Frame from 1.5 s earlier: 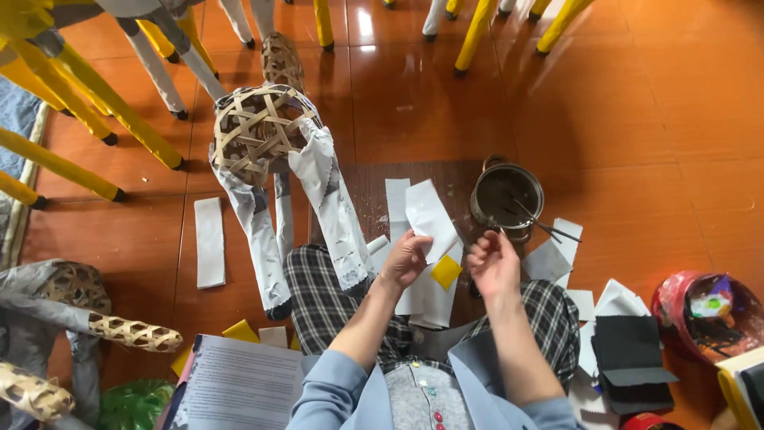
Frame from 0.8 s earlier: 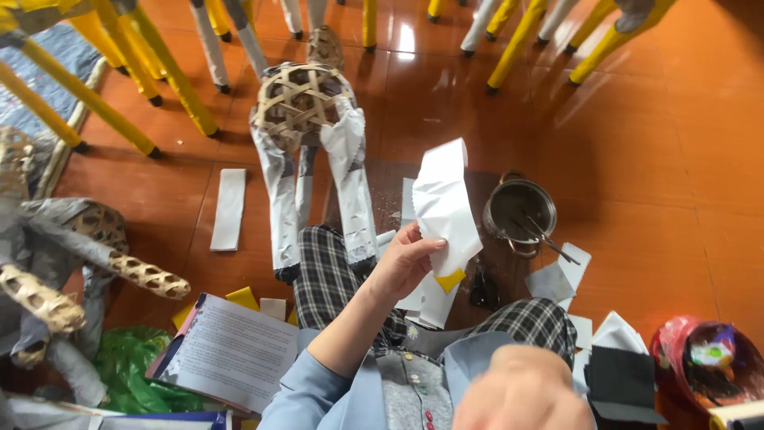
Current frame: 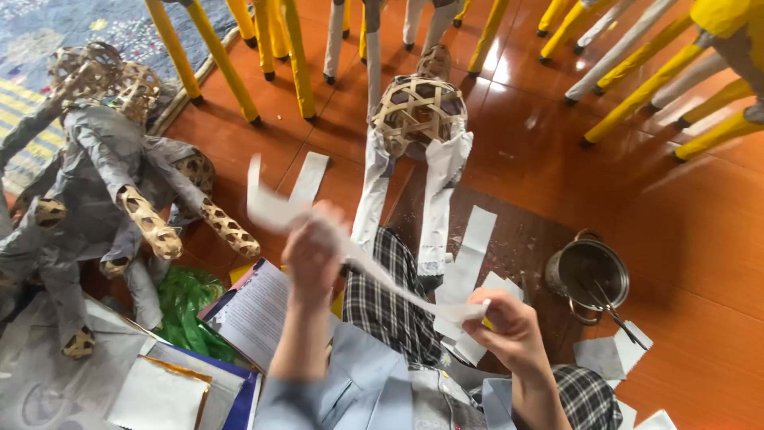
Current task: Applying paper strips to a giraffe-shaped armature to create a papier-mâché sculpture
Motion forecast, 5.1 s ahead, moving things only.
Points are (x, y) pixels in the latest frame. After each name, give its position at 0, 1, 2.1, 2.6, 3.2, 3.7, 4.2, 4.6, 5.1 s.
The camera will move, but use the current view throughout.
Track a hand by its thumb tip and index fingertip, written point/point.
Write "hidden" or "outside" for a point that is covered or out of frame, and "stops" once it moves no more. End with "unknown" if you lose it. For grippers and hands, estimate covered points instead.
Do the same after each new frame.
woven bamboo giraffe armature with papered legs: (418, 129) (418, 129) (408, 116) (403, 113) (417, 102) (412, 115) (413, 118) (410, 115) (416, 123)
long white paper strip: (358, 257) (413, 164) (418, 149) (412, 138) (378, 126) (374, 131) (377, 139) (373, 139) hidden
left hand: (315, 228)/(320, 212) (339, 170)/(337, 172) (386, 153)/(403, 142) (383, 155)/(395, 143) (368, 118)/(370, 117) (359, 117)/(358, 116) (361, 122)/(370, 114) (361, 100)/(362, 107) (382, 266)/(386, 270)
right hand: (465, 327)/(469, 312) (470, 158)/(474, 155) (439, 136)/(438, 134) (427, 125)/(427, 120) (416, 121)/(406, 116) (394, 148)/(396, 126) (395, 152)/(395, 132) (388, 156)/(389, 132) (463, 164)/(463, 162)

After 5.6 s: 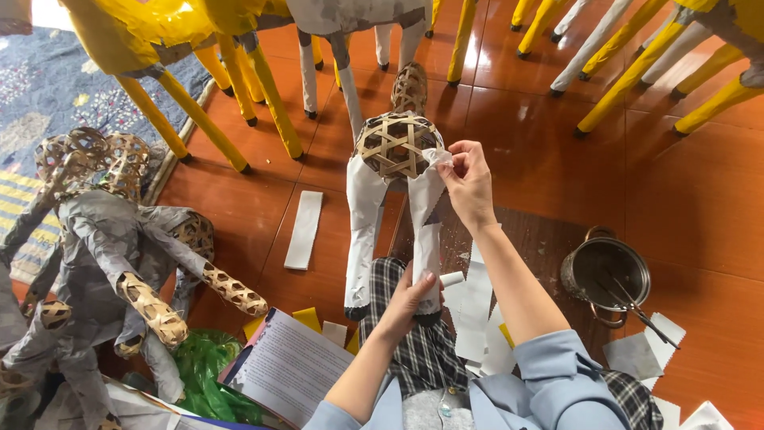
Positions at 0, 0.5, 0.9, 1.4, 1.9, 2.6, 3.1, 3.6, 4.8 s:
long white paper strip: (477, 281) (477, 281) (477, 281) (477, 281) (477, 281) (492, 269) (492, 279) (480, 278) (482, 267)
thin glue brush: hidden hidden hidden hidden hidden (626, 293) (565, 290) (503, 266) (511, 348)
left hand: (433, 274)/(424, 255) (433, 271)/(433, 266) (439, 271)/(438, 266) (440, 273)/(434, 258) (415, 283)/(429, 273) (465, 328)/(457, 321) (471, 320)/(459, 307) (472, 329)/(464, 320) (467, 309)/(460, 312)
right hand: (440, 162)/(452, 150) (445, 163)/(444, 160) (428, 172)/(441, 166) (441, 154)/(446, 174) (468, 158)/(458, 160) (637, 310)/(636, 306) (559, 314)/(557, 308) (518, 291)/(515, 279) (528, 382)/(521, 368)

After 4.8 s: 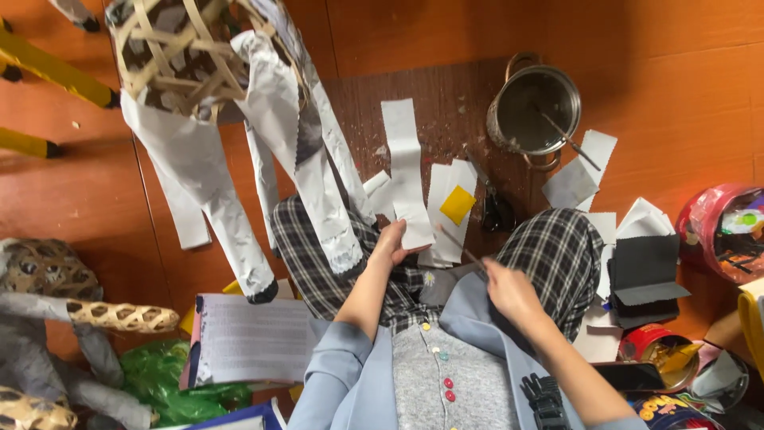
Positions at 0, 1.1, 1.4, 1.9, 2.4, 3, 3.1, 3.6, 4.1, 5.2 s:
long white paper strip: (406, 173) (409, 184) (418, 181) (410, 213) (301, 178) (248, 233) (238, 233) (225, 228) (218, 190) (265, 144)
thin glue brush: (461, 247) (412, 147) (518, 133) hidden hidden hidden hidden hidden hidden hidden
left hand: (408, 217)/(403, 219) (412, 221)/(407, 222) (423, 207)/(425, 198) (380, 180)/(399, 164) (243, 176)/(281, 180) (302, 213)/(336, 230) (280, 200)/(308, 212) (236, 200)/(278, 190) (277, 176)/(272, 148) (309, 178)/(274, 148)
right hand: (485, 276)/(475, 262) (438, 177)/(431, 166) (535, 178)/(534, 160) (424, 227)/(421, 229) (337, 179)/(336, 175) (296, 192)/(287, 197) (295, 189)/(272, 202) (286, 212)/(286, 187) (339, 149)/(312, 132) (291, 85)/(291, 101)

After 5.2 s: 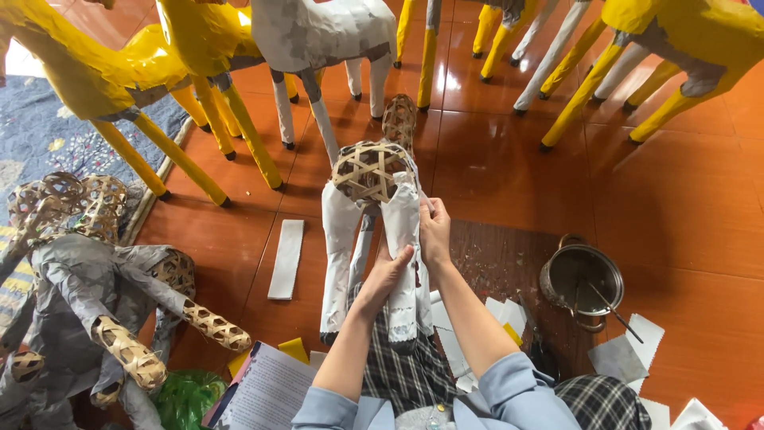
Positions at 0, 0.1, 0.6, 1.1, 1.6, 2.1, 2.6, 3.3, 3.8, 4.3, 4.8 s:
long white paper strip: (402, 221) (403, 221) (403, 224) (408, 225) (407, 235) hidden hidden hidden hidden hidden hidden
curled white paper strip: (446, 306) (446, 306) (446, 306) (446, 306) (446, 306) (446, 306) (446, 306) (446, 306) (474, 333) (469, 319) (470, 311)
short white paper strip: hidden hidden hidden hidden hidden hidden hidden hidden (525, 327) (562, 339) (560, 335)
left hand: (414, 252)/(391, 233) (412, 252)/(390, 234) (412, 249)/(401, 239) (418, 250)/(404, 239) (426, 255)/(411, 241) (440, 290)/(395, 238) (424, 341)/(424, 305) (466, 364)/(463, 361) (468, 354)/(458, 337) (464, 344)/(451, 320) (462, 352)/(457, 333)
right hand: (421, 199)/(417, 208) (419, 199)/(416, 205) (414, 204)/(418, 202) (423, 192)/(423, 198) (402, 201)/(427, 170) (395, 221)/(416, 166) (407, 223)/(449, 172) (456, 327)/(465, 312) (545, 340)/(556, 333) (585, 348)/(606, 339) (469, 313)/(484, 310)

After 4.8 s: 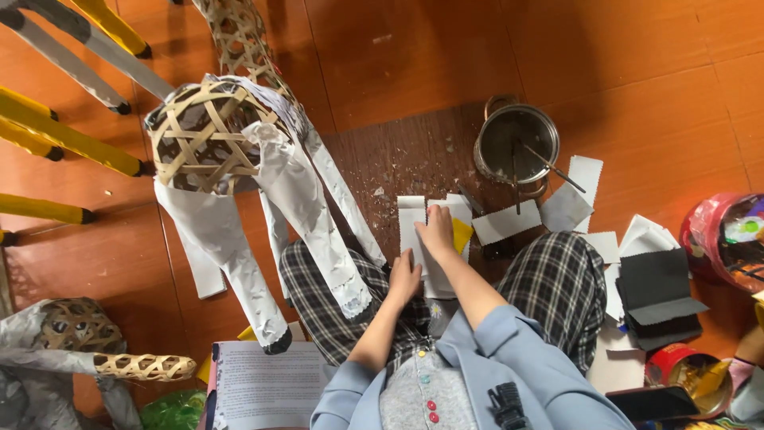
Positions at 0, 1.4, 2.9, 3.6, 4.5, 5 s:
curled white paper strip: (412, 227) (407, 214) (412, 221) (422, 213) (419, 193) (437, 246)
thin glue brush: (516, 179) (514, 190) (429, 213) (454, 266) (530, 171) (534, 177)
left hand: (420, 264)/(410, 246) (407, 244)/(405, 241) (417, 267)/(416, 248) (425, 233)/(425, 224) (410, 205)/(415, 195) (433, 285)/(400, 232)
right hand: (415, 225)/(428, 215) (515, 224)/(520, 201) (457, 245)/(448, 224) (490, 306)/(479, 289) (540, 217)/(542, 195) (454, 258)/(446, 262)

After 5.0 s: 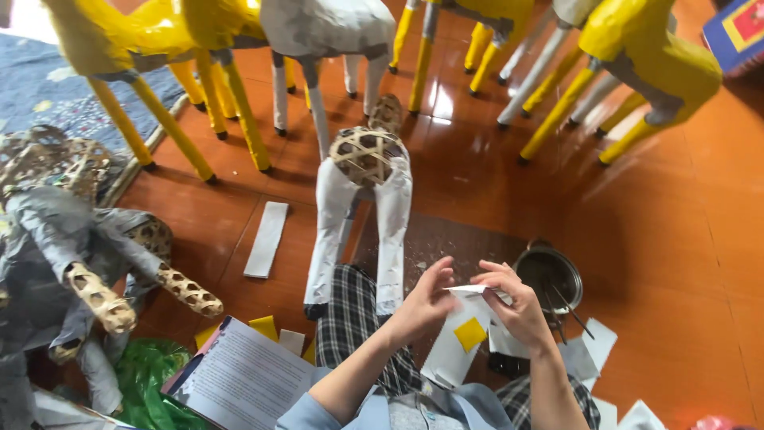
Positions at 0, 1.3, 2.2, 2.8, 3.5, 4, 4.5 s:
woven bamboo giraffe armature with papered legs: (366, 170) (366, 170) (357, 166) (362, 164) (347, 175) (340, 179) (340, 179)
curled white paper strip: (467, 290) (361, 197) (356, 191) (358, 190) (345, 194) stops
small yellow paper square: (469, 333) (469, 333) (469, 333) (469, 333) (469, 333) (469, 333) (458, 318)
stack of white paper strips: (455, 346) (455, 346) (455, 346) (455, 346) (455, 346) (453, 339) (441, 329)
left hand: (459, 302)/(450, 260) (307, 187)/(311, 192) (305, 200)/(315, 201) (309, 222)/(318, 221) (363, 306)/(369, 307) (428, 332)/(423, 334) (436, 337)/(423, 330)
right hand: (480, 294)/(474, 293) (409, 180)/(405, 192) (398, 171)/(380, 190) (410, 177)/(400, 160) (442, 349)/(443, 352) (433, 364)/(436, 351) (431, 338)/(436, 338)

